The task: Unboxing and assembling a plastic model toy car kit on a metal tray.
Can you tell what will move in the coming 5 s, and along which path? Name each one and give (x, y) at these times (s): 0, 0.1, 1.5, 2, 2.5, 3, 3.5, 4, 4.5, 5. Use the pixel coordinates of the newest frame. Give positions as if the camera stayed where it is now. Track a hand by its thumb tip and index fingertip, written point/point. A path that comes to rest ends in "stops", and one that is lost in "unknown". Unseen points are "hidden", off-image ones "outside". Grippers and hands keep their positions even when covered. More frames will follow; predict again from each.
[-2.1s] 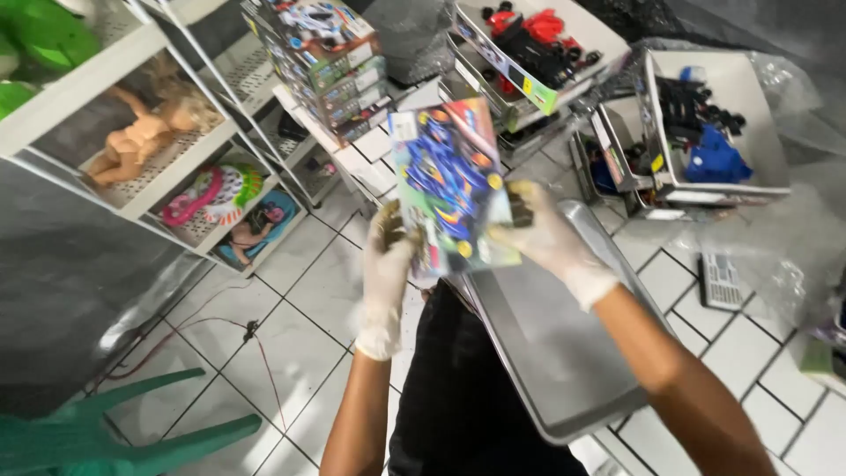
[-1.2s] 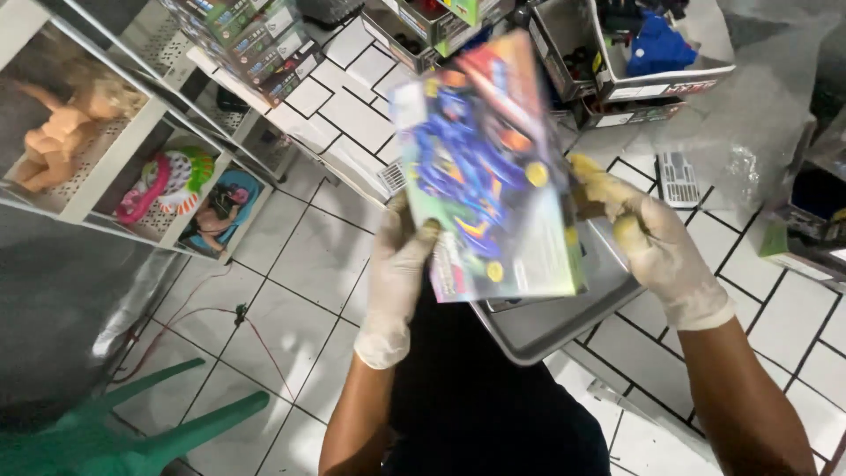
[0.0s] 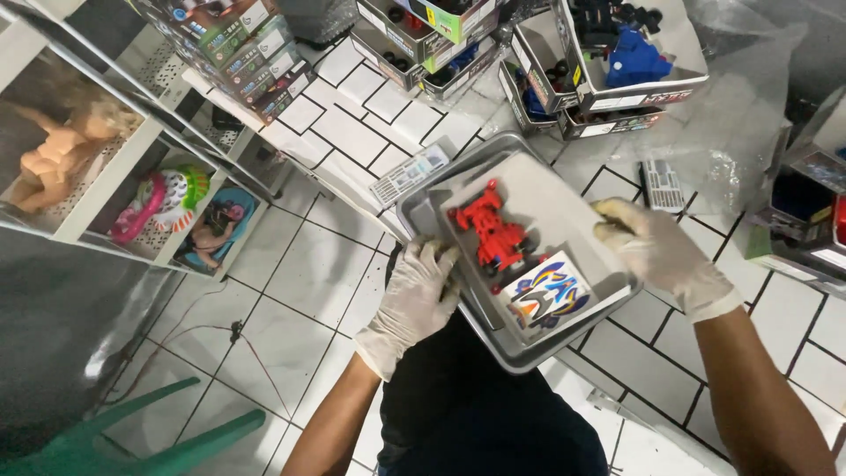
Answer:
white cardboard box base: (531, 247) (518, 252) (491, 224) (488, 227) (480, 252) stops
red toy car body shell: (492, 235) (482, 242) (461, 214) (461, 210) (452, 244) (454, 239) (450, 245) (449, 238) (427, 254) (441, 270)
black toy car chassis: (498, 242) (485, 248) (465, 220) (465, 217) (456, 250) (458, 245) (453, 250) (454, 245) (433, 256) (437, 262)
colorful sticker sheet: (547, 294) (534, 301) (509, 262) (512, 260) (508, 293) (501, 287) (501, 289) (465, 282) stops
left hand: (455, 284)/(457, 250) (452, 281)/(453, 245) (511, 300)/(496, 296) (511, 315)/(498, 289) (504, 334)/(489, 324) (450, 272)/(431, 263) (453, 269)/(444, 258) (422, 272)/(425, 268) (437, 259)/(441, 240) (475, 262)/(451, 226)
right hand: (600, 230)/(590, 218) (566, 249)/(557, 237) (547, 272)/(549, 258) (553, 274)/(553, 267) (547, 284)/(546, 268) (501, 253)/(502, 252) (502, 251)/(491, 251) (484, 241)/(482, 229) (488, 270)/(486, 248) (492, 219)/(499, 220)

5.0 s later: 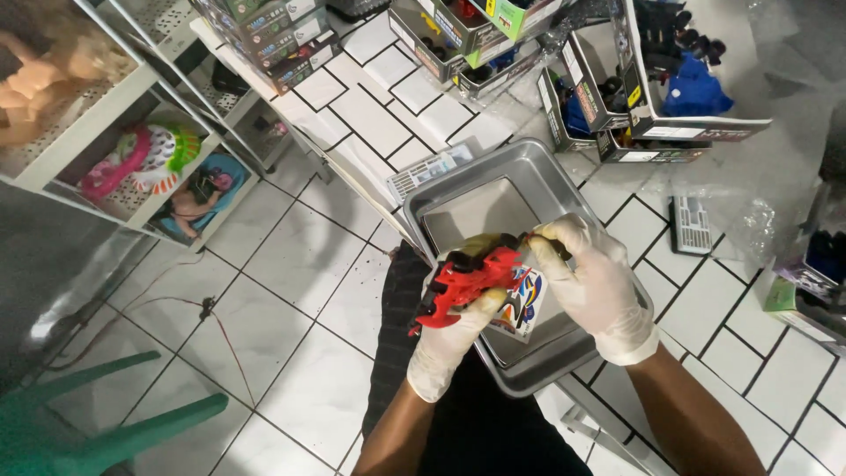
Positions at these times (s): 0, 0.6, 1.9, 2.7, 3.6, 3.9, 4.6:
red toy car body shell: (469, 284) (479, 294) (433, 270) (439, 271) (432, 267) (442, 268) (515, 300)
black toy car chassis: (465, 275) (469, 289) (433, 273) (438, 273) (432, 269) (442, 271) (506, 297)
left hand: (513, 282)/(491, 239) (513, 292)/(500, 251) (472, 254)/(434, 221) (480, 258)/(440, 229) (465, 255)/(441, 233) (469, 257)/(447, 234) (542, 310)/(532, 267)
right hand: (532, 237)/(540, 239) (519, 253)/(522, 246) (494, 273)/(498, 270) (490, 280)/(499, 274) (521, 262)/(533, 256) (529, 263)/(536, 257) (532, 256)/(537, 262)

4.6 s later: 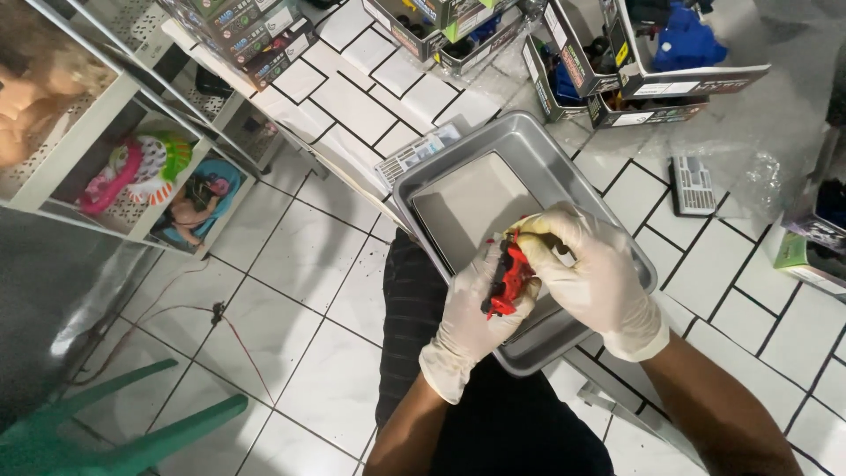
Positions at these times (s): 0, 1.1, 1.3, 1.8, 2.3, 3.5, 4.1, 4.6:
red toy car body shell: (509, 278) (498, 264) (496, 265) (507, 227) (482, 229) (443, 226) (459, 221) (456, 232)
black toy car chassis: (500, 275) (487, 261) (487, 260) (493, 244) (471, 233) (436, 235) (454, 230) (456, 240)
left hand: (539, 286)/(525, 243) (528, 266)/(507, 245) (525, 270)/(504, 252) (520, 261)/(501, 233) (507, 241)/(481, 221) (464, 239)/(456, 213) (470, 228)/(482, 212) (449, 246)/(453, 192)
right hand: (522, 231)/(527, 236) (532, 239)/(531, 221) (512, 263)/(512, 258) (496, 259)/(505, 258) (481, 253)/(487, 231) (449, 265)/(450, 203) (482, 246)/(482, 207) (517, 234)/(524, 218)

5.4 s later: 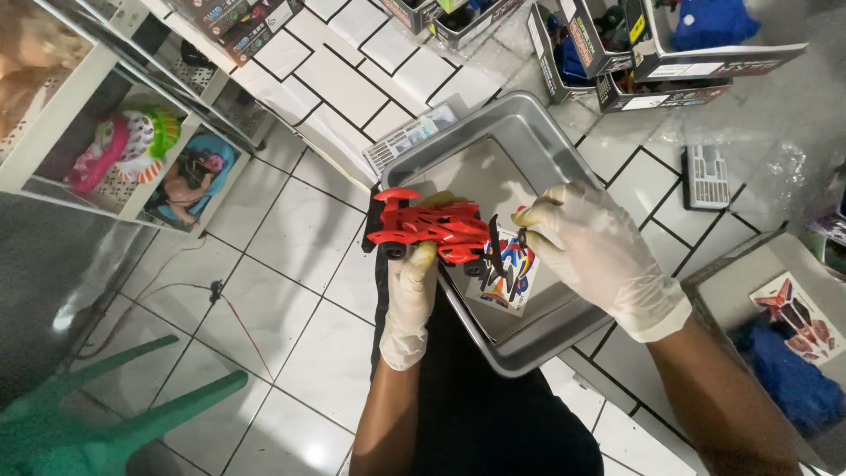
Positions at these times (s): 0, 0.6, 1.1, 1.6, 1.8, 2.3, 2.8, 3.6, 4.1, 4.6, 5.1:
red toy car body shell: (434, 226) (447, 231) (487, 231) (479, 243) (478, 248) (523, 200) (489, 214) (528, 216) (520, 230) (521, 234) (514, 247)
black toy car chassis: (434, 238) (446, 245) (471, 257) (459, 255) (454, 255) (419, 236) (455, 246) (485, 255) (469, 243) (476, 247) (460, 231)
small blue and silver motor: hidden hidden hidden hidden hidden (450, 251) (466, 277) (489, 289) (483, 275) (487, 285) (490, 243)
left hand: (435, 240)/(429, 187) (474, 240)/(465, 241) (481, 260)/(468, 248) (480, 272)/(477, 250) (473, 270)/(480, 217) (408, 249)/(429, 189) (447, 251)/(481, 240) (469, 228)/(500, 245) (443, 247)/(447, 236) (469, 236)/(470, 221) (463, 243)/(443, 227)
right hand: (527, 231)/(528, 221) (530, 249)/(507, 227) (499, 277)/(498, 197) (482, 295)/(484, 218) (481, 303)/(481, 224) (517, 243)/(525, 188) (489, 261)/(474, 227) (479, 262)/(482, 254) (517, 216)/(526, 204) (493, 227)/(508, 197) (482, 259)/(503, 223)

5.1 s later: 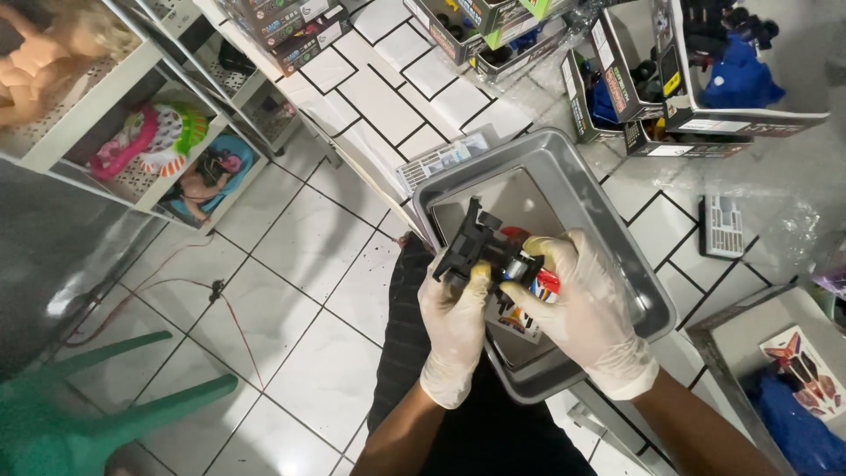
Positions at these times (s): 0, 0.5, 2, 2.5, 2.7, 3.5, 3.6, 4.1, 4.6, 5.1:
red toy car body shell: (542, 275) (561, 249) (544, 270) (547, 267) (545, 264) (509, 280) stops
black toy car chassis: (489, 254) (502, 255) (485, 256) (479, 250) (457, 249) (439, 239) (439, 239) (439, 239) (439, 239) (451, 250)
small blue and silver motor: (520, 268) (519, 267) (505, 270) (512, 271) (514, 264) (519, 291) (517, 287) (494, 375) hidden hidden
left hand: (494, 266)/(476, 248) (500, 264)/(484, 244) (476, 256)/(463, 245) (471, 244)/(433, 221) (454, 242)/(386, 209) (524, 326)/(502, 296) (522, 333)/(507, 298) (513, 397)/(504, 371) (546, 312)/(511, 280) (444, 230)/(421, 208)
right hand: (509, 284)/(534, 251) (508, 279)/(523, 273) (501, 284)/(521, 256) (504, 282)/(514, 260) (518, 267)/(530, 246) (522, 310)/(525, 300) (527, 323)/(519, 292) (610, 357)/(598, 344) (586, 298)/(571, 272) (486, 289)/(496, 252)

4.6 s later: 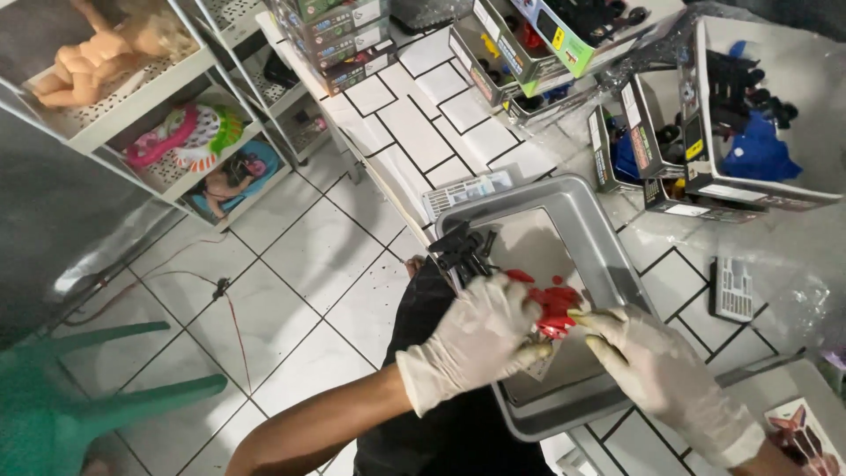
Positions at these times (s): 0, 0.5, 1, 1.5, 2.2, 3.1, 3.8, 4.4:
black toy car chassis: (465, 259) (474, 279) (469, 266) (459, 304) (479, 292) (507, 272) (512, 277) (516, 264)
left hand: (553, 351)/(521, 315) (461, 258)/(442, 235) (459, 265)/(444, 242) (496, 324)/(507, 308) (504, 316)/(508, 288) (509, 312)/(512, 301) (500, 335)/(520, 300) (494, 322)/(493, 290)
right hand: (592, 343)/(579, 315) (493, 321)/(507, 286) (503, 298)/(515, 267) (516, 320)/(526, 312) (549, 306)/(534, 284) (540, 304)/(537, 292) (549, 292)/(542, 281) (546, 291)/(547, 280)

